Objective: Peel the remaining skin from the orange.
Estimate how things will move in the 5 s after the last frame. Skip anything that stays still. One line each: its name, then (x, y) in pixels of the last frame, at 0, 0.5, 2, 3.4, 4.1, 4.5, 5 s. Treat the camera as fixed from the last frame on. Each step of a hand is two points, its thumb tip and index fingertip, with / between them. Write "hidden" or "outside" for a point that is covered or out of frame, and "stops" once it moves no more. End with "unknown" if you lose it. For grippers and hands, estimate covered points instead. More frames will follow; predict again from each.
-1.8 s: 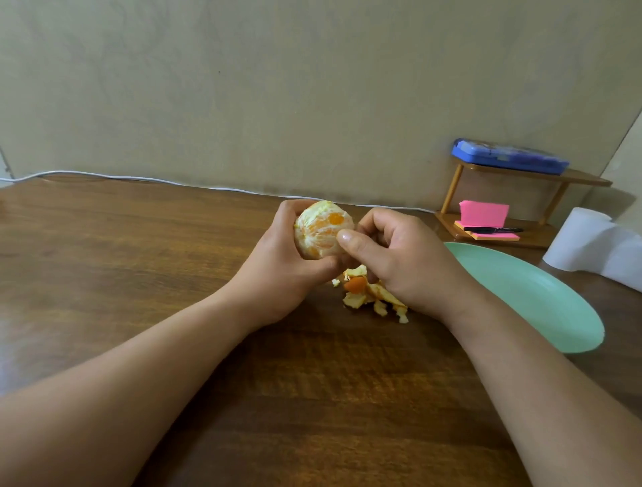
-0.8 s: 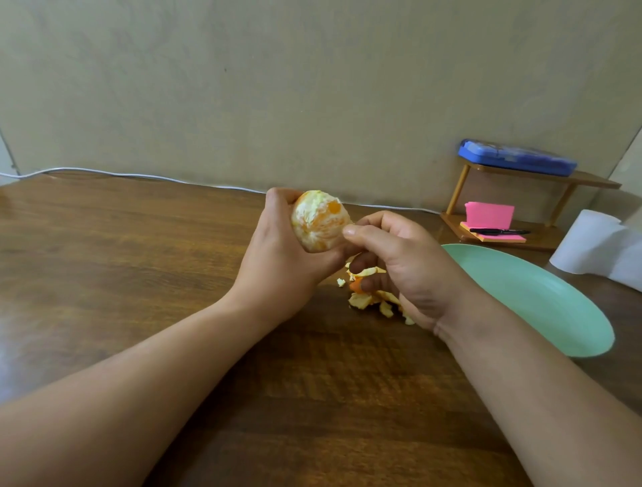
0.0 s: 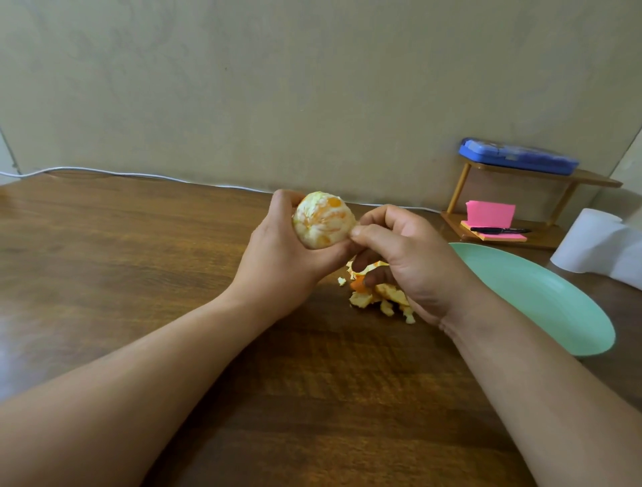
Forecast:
mostly peeled orange: (323, 221) (328, 236) (333, 239) (330, 241) (332, 253) (332, 247) (328, 231)
left hand: (358, 241)/(313, 204) (353, 267)/(326, 218) (347, 264)/(323, 216) (353, 270)/(336, 221) (351, 288)/(335, 232) (348, 279)/(333, 228) (351, 262)/(335, 214)
right hand: (352, 230)/(355, 234) (349, 230)/(356, 234) (352, 254)/(364, 265) (361, 271)/(372, 279) (358, 254)/(363, 262) (362, 253)/(366, 263) (375, 251)/(368, 247)

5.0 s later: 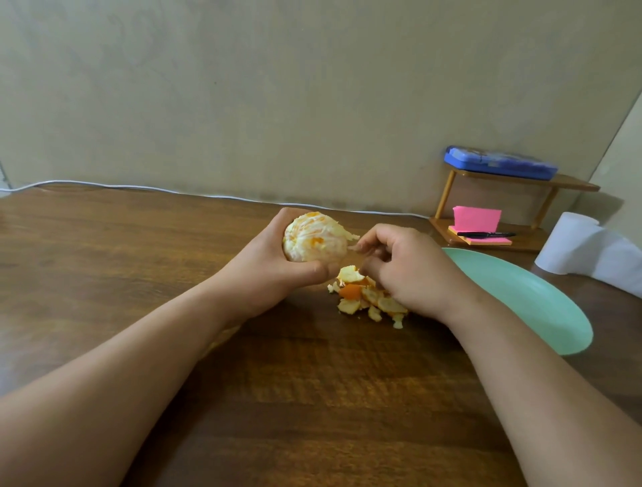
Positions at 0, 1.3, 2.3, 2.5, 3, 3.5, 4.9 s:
mostly peeled orange: (315, 240) (320, 257) (312, 245) (310, 244) (309, 244) (308, 239) (309, 234)
left hand: (337, 270)/(321, 224) (335, 290)/(321, 238) (335, 272)/(312, 232) (337, 268)/(312, 234) (336, 268)/(309, 232) (337, 262)/(307, 231) (328, 260)/(303, 210)
right hand: (362, 258)/(355, 254) (347, 257)/(350, 265) (331, 255)/(331, 249) (331, 254)/(329, 248) (325, 257)/(323, 248) (326, 253)/(325, 237) (328, 242)/(332, 248)

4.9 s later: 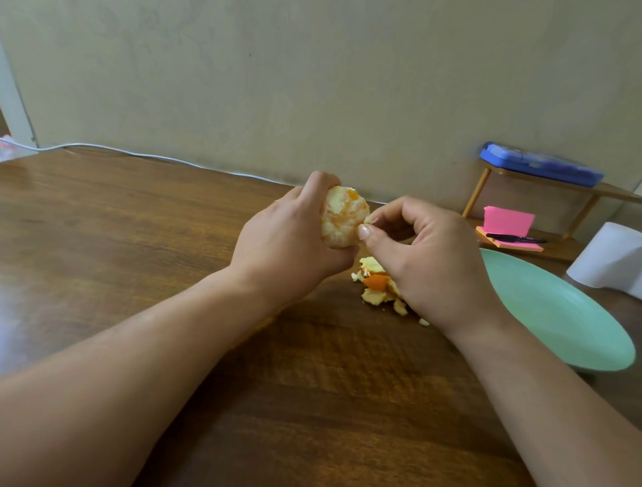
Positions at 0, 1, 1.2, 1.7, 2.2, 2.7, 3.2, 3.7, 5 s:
mostly peeled orange: (342, 217) (345, 220) (346, 219) (350, 222) (345, 223) (351, 228) (349, 224) (348, 212) (337, 211)
left hand: (359, 246)/(338, 191) (367, 246)/(338, 199) (362, 246)/(336, 190) (360, 250)/(339, 197) (357, 246)/(334, 193) (361, 252)/(340, 203) (371, 254)/(345, 203) (374, 239)/(341, 184) (368, 237)/(340, 192)
right hand: (364, 228)/(367, 233) (366, 226)/(371, 232) (366, 228)/(370, 239) (377, 234)/(377, 245) (366, 232)/(366, 237) (369, 237)/(373, 250) (379, 229)/(379, 237) (373, 222)/(380, 220) (383, 256)/(401, 272)

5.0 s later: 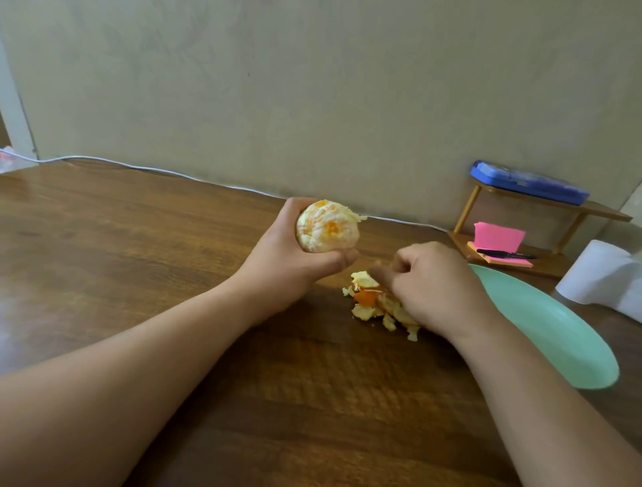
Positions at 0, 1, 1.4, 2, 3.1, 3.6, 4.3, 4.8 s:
mostly peeled orange: (327, 228) (341, 243) (334, 238) (337, 242) (350, 273) (351, 267) (354, 279) (352, 273)
left hand: (357, 254)/(331, 210) (363, 278)/(351, 221) (357, 268)/(341, 216) (361, 274)/(344, 219) (371, 310)/(350, 255) (377, 303)/(352, 255) (356, 313)/(345, 260) (365, 311)/(345, 256)
right hand: (373, 272)/(391, 287) (391, 233)/(385, 241) (384, 264)/(388, 261) (397, 247)/(389, 240) (374, 272)/(380, 283) (383, 272)/(381, 270) (378, 281)/(384, 289) (383, 280)/(381, 282)

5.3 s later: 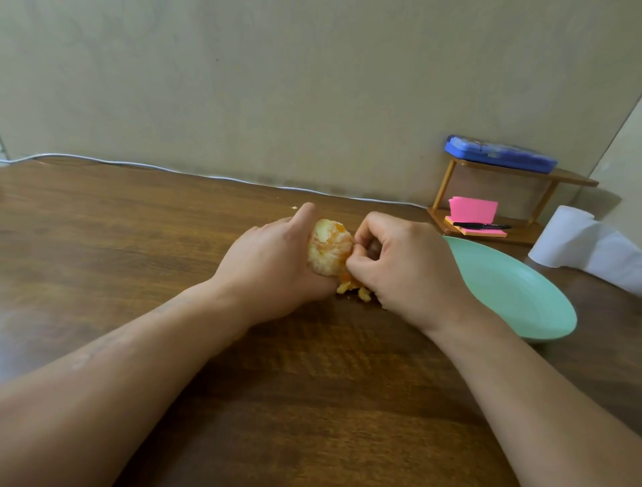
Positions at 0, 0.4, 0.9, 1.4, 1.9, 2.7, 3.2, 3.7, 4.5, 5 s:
mostly peeled orange: (328, 247) (321, 234) (323, 241) (327, 241) (327, 242) (327, 238) (322, 229) (314, 223) (325, 234) (316, 220)
left hand: (340, 279)/(318, 230) (345, 268)/(323, 214) (339, 274)/(320, 221) (348, 275)/(324, 223) (342, 272)/(322, 223) (349, 273)/(336, 217) (333, 267)/(336, 219) (323, 254)/(327, 215) (339, 263)/(330, 217) (342, 248)/(315, 208)
right hand: (356, 250)/(359, 257) (376, 230)/(363, 233) (354, 245)/(350, 247) (363, 238)/(357, 244) (357, 246)/(357, 250) (366, 239)/(366, 243) (373, 232)/(372, 237) (381, 232)/(372, 236) (363, 239)/(361, 240) (338, 234)/(347, 245)

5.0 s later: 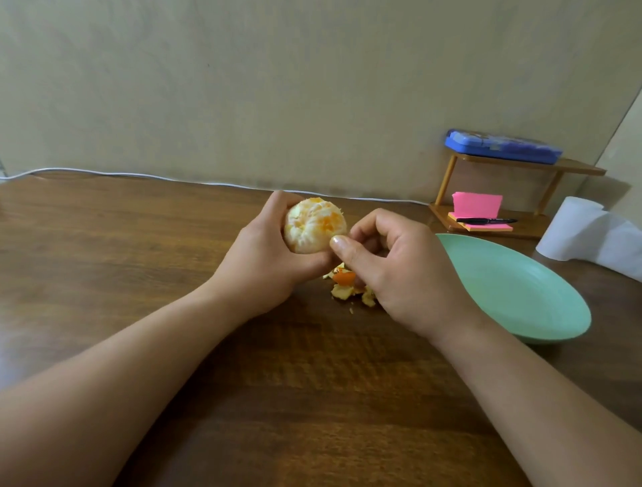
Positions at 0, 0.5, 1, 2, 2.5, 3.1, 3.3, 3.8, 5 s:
mostly peeled orange: (315, 226) (327, 227) (319, 221) (316, 218) (321, 232) (320, 217) (318, 216) (320, 210) (318, 229)
left hand: (343, 254)/(313, 213) (353, 258)/(319, 207) (347, 252)/(310, 199) (350, 241)/(315, 210) (349, 257)/(314, 219) (344, 242)/(300, 195) (343, 245)/(300, 194) (345, 241)/(302, 185) (320, 204)/(339, 218)
right hand: (338, 240)/(348, 251) (354, 245)/(357, 258) (343, 241)/(345, 250) (371, 238)/(360, 235) (342, 248)/(345, 237) (337, 233)/(342, 255) (336, 234)/(340, 257) (336, 238)/(337, 255) (348, 233)/(353, 228)

